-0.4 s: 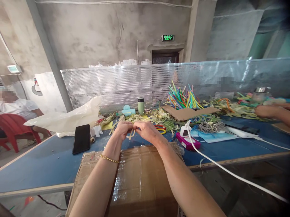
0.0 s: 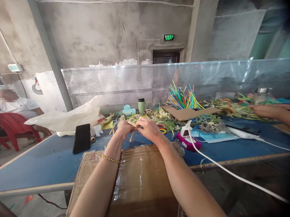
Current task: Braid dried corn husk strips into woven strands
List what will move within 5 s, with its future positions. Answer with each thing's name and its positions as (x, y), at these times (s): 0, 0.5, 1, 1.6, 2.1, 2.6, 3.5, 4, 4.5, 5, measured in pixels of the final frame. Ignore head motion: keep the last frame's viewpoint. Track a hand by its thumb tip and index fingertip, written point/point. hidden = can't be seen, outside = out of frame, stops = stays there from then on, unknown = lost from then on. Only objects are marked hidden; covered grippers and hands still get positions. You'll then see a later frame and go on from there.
left hand: (136, 128)/(135, 128) (141, 127)/(139, 128) stops
right hand: (137, 127)/(138, 129) (138, 125)/(140, 126) (137, 125)/(142, 128) (138, 123)/(142, 125) (142, 119)/(143, 122) (144, 123)/(140, 125) (143, 119)/(141, 121) (140, 124)/(140, 126) stops

